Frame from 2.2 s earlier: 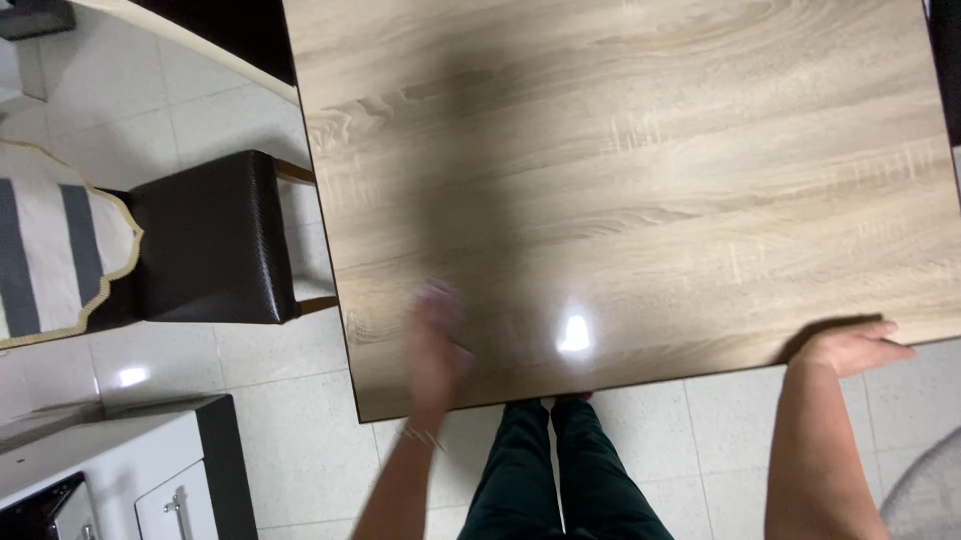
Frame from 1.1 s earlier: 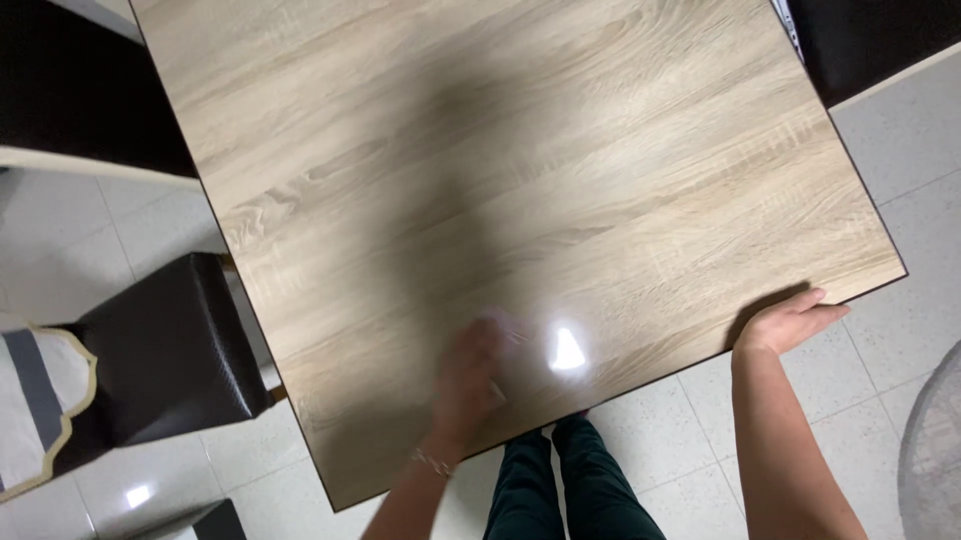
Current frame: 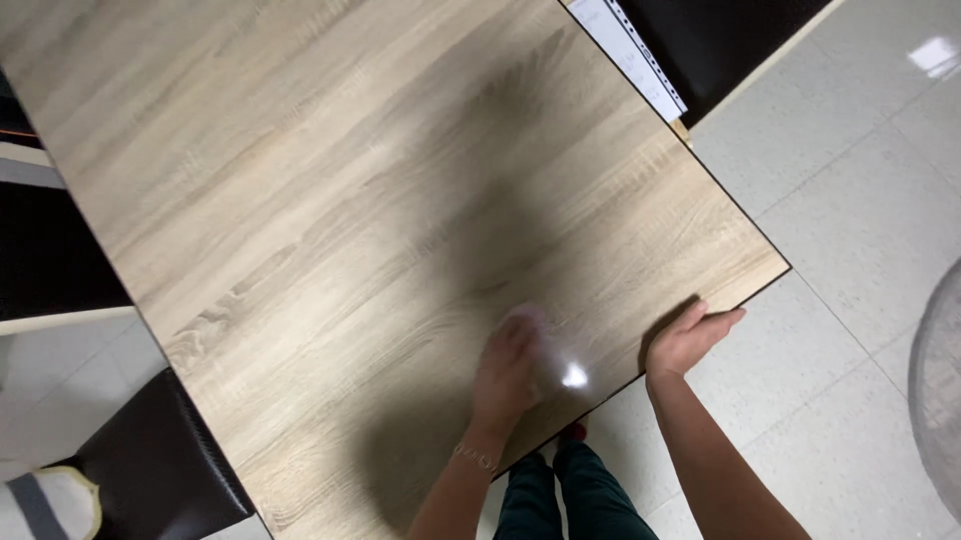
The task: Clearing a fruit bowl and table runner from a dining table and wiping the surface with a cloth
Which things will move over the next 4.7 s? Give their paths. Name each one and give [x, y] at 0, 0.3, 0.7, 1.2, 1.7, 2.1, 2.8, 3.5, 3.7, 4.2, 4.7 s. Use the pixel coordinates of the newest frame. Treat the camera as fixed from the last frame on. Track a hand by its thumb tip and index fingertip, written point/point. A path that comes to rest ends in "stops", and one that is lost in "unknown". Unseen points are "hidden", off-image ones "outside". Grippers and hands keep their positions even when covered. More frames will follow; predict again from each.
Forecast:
pink cleaning cloth: [526, 330] [407, 262] [440, 121] [558, 231] [459, 71] [643, 123] [656, 281] [377, 420] [302, 454] [269, 466] [216, 384]
left hand: [540, 352]/[539, 325] [411, 268]/[407, 243] [448, 125]/[447, 105] [563, 257]/[574, 225] [471, 100]/[465, 50] [630, 155]/[662, 108] [683, 330]/[684, 293] [414, 431]/[388, 406] [346, 454]/[316, 436] [260, 536]/[252, 524] [224, 457]/[253, 452]
right hand: [700, 307]/[740, 313] [700, 314]/[737, 320] [702, 318]/[740, 321] [733, 320]/[740, 318] [764, 296]/[726, 300] [763, 292]/[731, 301] [677, 301]/[694, 269] [390, 445]/[378, 407] [313, 476]/[297, 440] [277, 527]/[244, 492] [223, 427]/[189, 400]

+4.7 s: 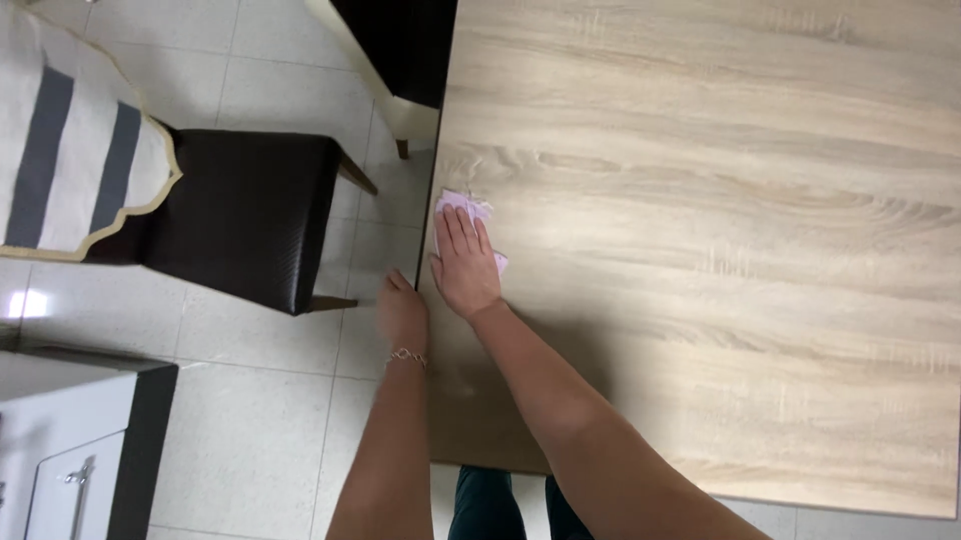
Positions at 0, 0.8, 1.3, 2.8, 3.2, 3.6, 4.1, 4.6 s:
pink cleaning cloth: [464, 220] [900, 153] [744, 74] outside [960, 337] [947, 460] [864, 474] [698, 438]
left hand: [394, 276]/[405, 289] [341, 281]/[340, 290] [363, 300]/[354, 298] unknown
right hand: [430, 256]/[438, 214] [859, 163]/[894, 136] [728, 82]/[737, 67] [943, 126]/outside [958, 326]/outside [938, 446]/[959, 459] [817, 454]/[868, 466] [642, 444]/[688, 425]

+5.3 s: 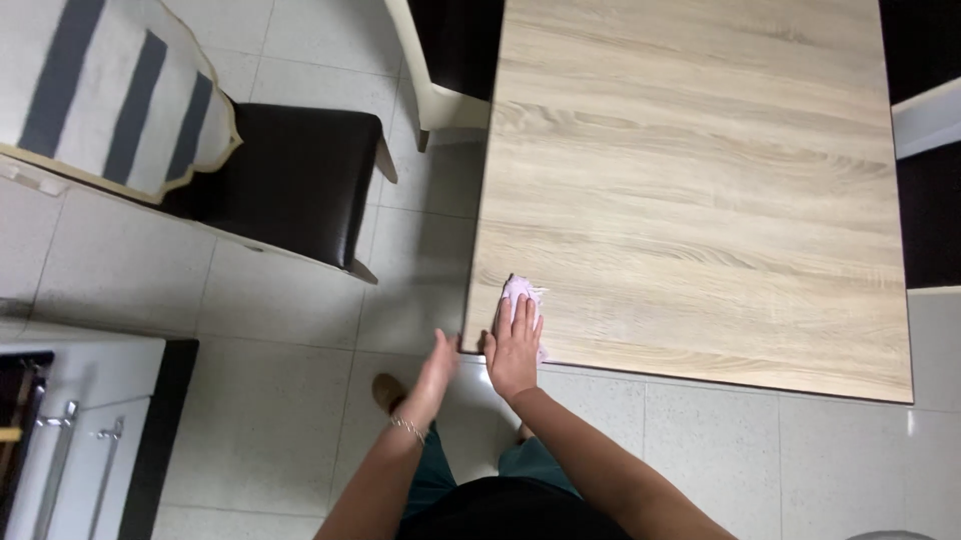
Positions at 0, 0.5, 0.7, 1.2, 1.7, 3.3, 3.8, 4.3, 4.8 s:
pink cleaning cloth: [521, 303] [499, 284] [491, 233] [508, 95] outside outside outside outside outside
left hand: [432, 327]/[451, 333] [296, 340]/[325, 354] [280, 325]/[310, 344] [314, 218]/[332, 243] outside unknown
right hand: [488, 336]/[506, 300] [463, 319]/[485, 280] [466, 263]/[475, 225] [490, 126]/[490, 88] [500, 5]/outside outside outside outside outside

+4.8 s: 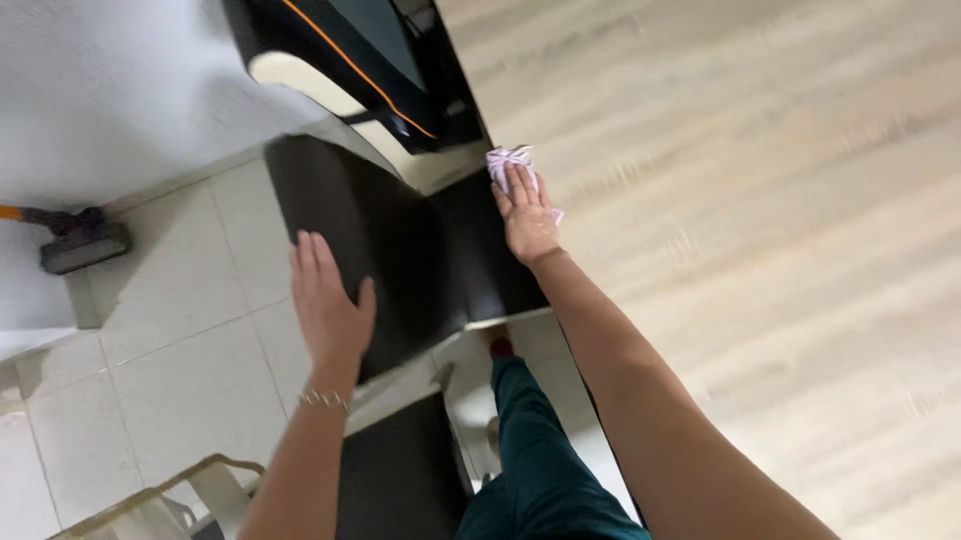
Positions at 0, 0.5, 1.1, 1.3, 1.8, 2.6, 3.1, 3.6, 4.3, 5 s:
pink cleaning cloth: [514, 171] [561, 295] [642, 486] outside outside outside outside outside outside outside
left hand: [367, 282]/[315, 234] [358, 275]/[310, 233] [517, 474]/[498, 455] outside outside outside unknown
right hand: [505, 208]/[491, 185] [554, 329]/[538, 305] [638, 527]/[623, 498] outside outside outside outside outside outside outside

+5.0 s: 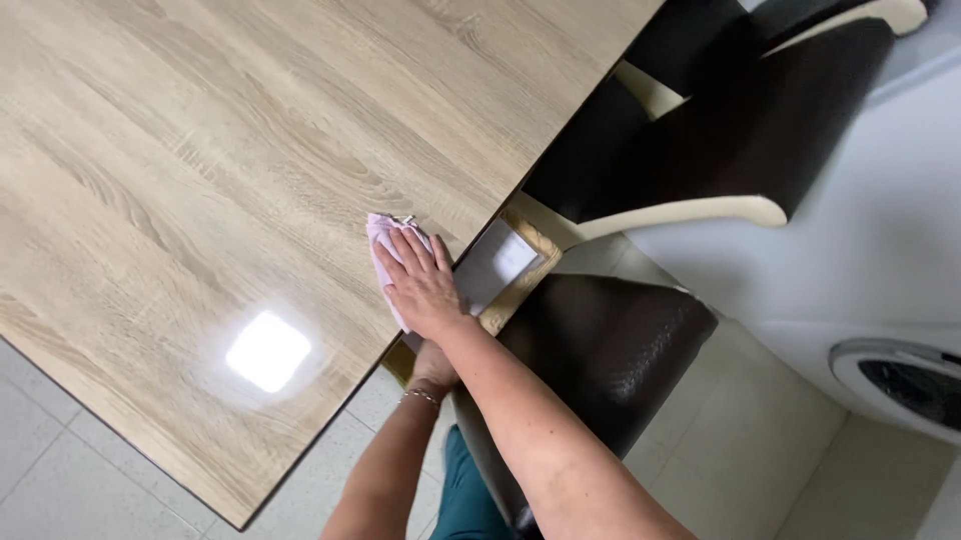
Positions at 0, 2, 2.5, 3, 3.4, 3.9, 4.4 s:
pink cleaning cloth: [396, 255] outside outside outside outside [437, 191] [283, 384]
right hand: [387, 289]/[376, 243] outside outside outside outside [441, 233]/[412, 197] [300, 434]/[259, 407]

